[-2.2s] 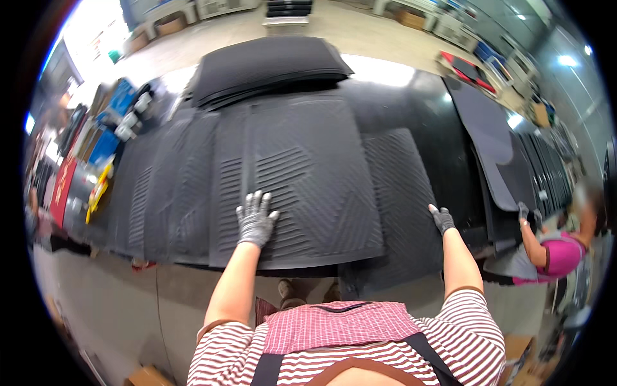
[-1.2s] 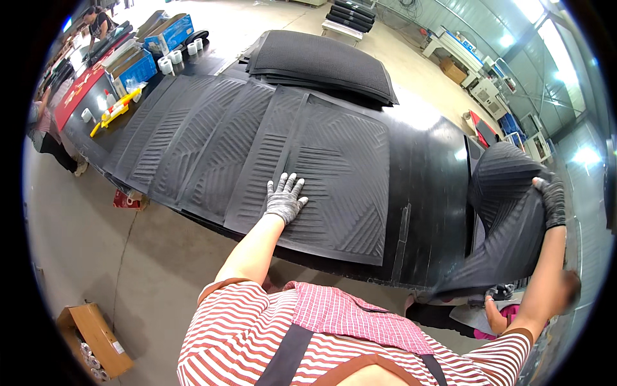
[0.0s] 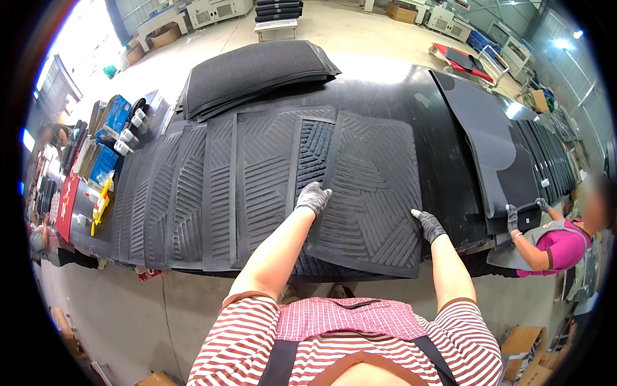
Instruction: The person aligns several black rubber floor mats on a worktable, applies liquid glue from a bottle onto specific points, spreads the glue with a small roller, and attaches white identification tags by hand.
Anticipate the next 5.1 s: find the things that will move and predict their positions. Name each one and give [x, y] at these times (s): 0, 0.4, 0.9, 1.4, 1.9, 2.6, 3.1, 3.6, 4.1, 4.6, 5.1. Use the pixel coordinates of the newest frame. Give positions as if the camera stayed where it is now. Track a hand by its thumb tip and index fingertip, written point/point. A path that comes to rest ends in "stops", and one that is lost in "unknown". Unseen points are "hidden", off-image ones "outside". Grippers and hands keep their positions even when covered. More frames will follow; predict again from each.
black ribbed rubber floor mat: [368, 193] [354, 199] [370, 189] [341, 178] [343, 176] [338, 176] [322, 177] stops
left hand: [331, 190]/[320, 189] [301, 220]/[290, 217] [314, 200]/[307, 200] [296, 199]/[289, 202] [255, 217]/[243, 213] [247, 217]/[239, 217] [269, 321]/[277, 315] [191, 334]/[197, 332] [152, 328]/[157, 328] [112, 276]/[115, 275] [110, 232]/[107, 224]
right hand: [412, 210]/[412, 213] [407, 208]/[405, 210] [425, 181]/[439, 175] [389, 188]/[404, 181] [389, 189]/[404, 181] [385, 188]/[401, 181] [295, 272]/[286, 264] [199, 292]/[206, 295] [139, 277]/[144, 275] [120, 259]/[124, 258] [105, 202]/[107, 192]

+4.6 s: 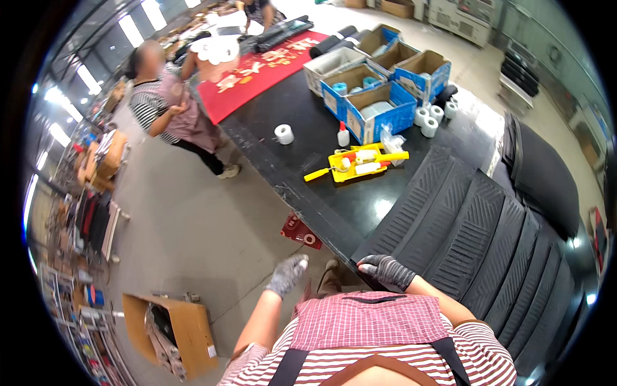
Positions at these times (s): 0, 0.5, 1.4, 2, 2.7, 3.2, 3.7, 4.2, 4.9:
white glue bottle: [343, 137] [343, 137] [392, 153] [414, 220] [458, 318] [479, 307] [471, 300] [478, 292] [521, 331]
red bottle cap: [342, 125] [342, 125] [404, 139] [428, 211] [460, 306] [478, 295] [471, 285] [475, 276] [529, 322]
small yellow-handled roller: [324, 172] [330, 175] [329, 172] [413, 207] [469, 308] [480, 296] [487, 292] [487, 285] [519, 319]
clear plastic bag of tags: [392, 145] [392, 145] [392, 145] [397, 147] [449, 188] [443, 263] [443, 268] [474, 269] [509, 298]
left hand: [306, 263]/[305, 257] [327, 194]/[326, 180] [326, 194]/[324, 186] [393, 164]/[401, 148] [440, 170]/[441, 170] [430, 261]/[428, 257] [430, 267]/[434, 261] [471, 269]/[474, 262] [505, 299]/[505, 290]
right hand: [361, 268]/[358, 265] [359, 163]/[368, 153] [388, 168]/[393, 165] [406, 227]/[411, 223] [443, 316]/[454, 310] [466, 311]/[475, 297] [459, 303]/[464, 296] [471, 290]/[472, 289] [512, 325]/[513, 321]

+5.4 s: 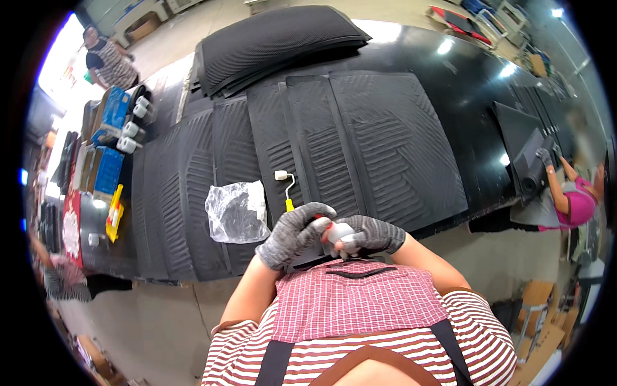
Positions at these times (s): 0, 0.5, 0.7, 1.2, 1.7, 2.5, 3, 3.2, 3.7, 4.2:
white glue bottle: [337, 233] [363, 211] [362, 205] [389, 181] [391, 174] [407, 161] [389, 145] [383, 145] stops
red bottle cap: [321, 223] [341, 203] [319, 194] [263, 188] [130, 184] hidden hidden hidden hidden hidden
left hand: [328, 224]/[332, 213] [351, 207]/[345, 196] [318, 190]/[318, 188] [265, 187]/[261, 184] [138, 188]/[130, 194] [360, 202]/[360, 180] stops
right hand: [338, 246]/[327, 242] [367, 218]/[354, 210] [366, 206]/[354, 202] [396, 179]/[392, 171] [396, 169]/[392, 164] [409, 157]/[404, 157] [384, 146]/[390, 140] [379, 146]/[384, 139] stops

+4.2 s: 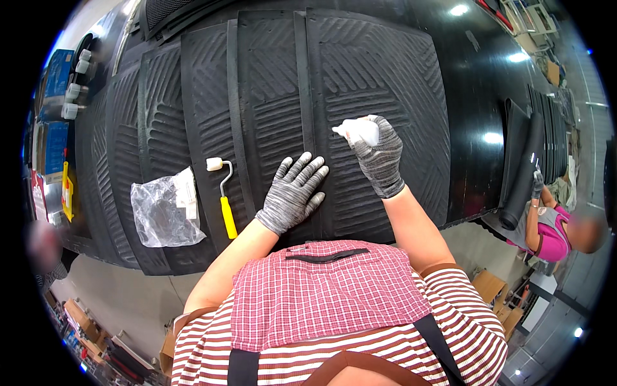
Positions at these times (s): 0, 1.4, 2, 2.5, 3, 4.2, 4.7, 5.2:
white glue bottle: [360, 131] [363, 127] [366, 138] [367, 140] [363, 146] [358, 142] [381, 141] [298, 197]
right hand: [350, 132]/[362, 120] [353, 129]/[366, 116] [355, 138]/[370, 124] [356, 141]/[368, 128] [354, 147]/[366, 134] [350, 140]/[360, 130] [391, 139]/[381, 132] [303, 209]/[300, 189]

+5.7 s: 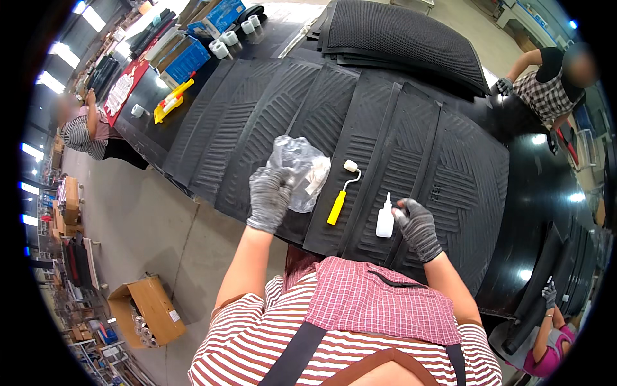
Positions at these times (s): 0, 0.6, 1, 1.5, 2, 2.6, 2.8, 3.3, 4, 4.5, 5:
clear plastic bag of tags: [299, 173] [334, 179] [345, 181] [352, 177] [362, 179] [360, 182] [361, 182] [368, 189] [362, 183] stops
small white identification tag: hidden hidden hidden hidden hidden hidden hidden [421, 172] [430, 208] [430, 215] [432, 200]
left hand: [288, 179]/[288, 172] [351, 218]/[353, 210] [324, 184]/[316, 172] [332, 176]/[332, 177] [339, 173]/[341, 173] [334, 177]/[338, 178] [334, 177]/[337, 178] [351, 169]/[351, 163] [428, 208]/[423, 213] [420, 214]/[419, 214] [418, 213]/[421, 208]
right hand: [390, 214]/[395, 206] [329, 183]/[336, 179] [339, 194]/[338, 187] [344, 191]/[344, 179] [346, 190]/[348, 182] [366, 183]/[368, 185] [373, 178]/[371, 183] [429, 176]/[426, 178] [436, 212]/[430, 210] [437, 218]/[435, 216] [436, 201]/[437, 197]

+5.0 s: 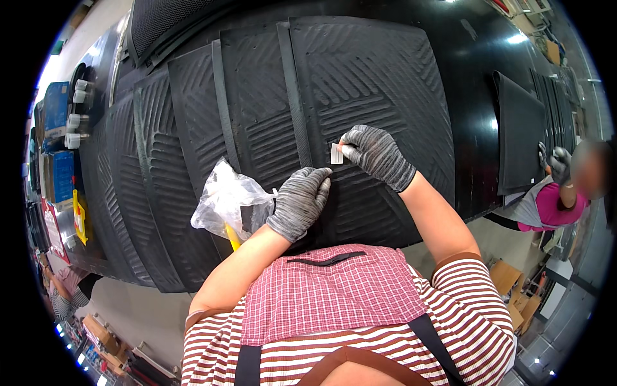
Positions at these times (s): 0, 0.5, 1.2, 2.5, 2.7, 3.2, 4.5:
small yellow-handled roller: [231, 233] [231, 233] hidden [203, 225] [323, 180] [349, 175] [341, 158]
left hand: [327, 181]/[328, 171] [330, 180]/[332, 159] [278, 194]/[284, 174] [230, 247]/[216, 240] [307, 235]/[296, 210] [323, 214]/[329, 191] [325, 218]/[329, 198]
right hand: [343, 150]/[343, 144] [340, 147]/[342, 142] [312, 196]/[312, 188] [254, 240]/[246, 222] [324, 197]/[312, 193] [356, 198]/[358, 173] [350, 187]/[351, 160]

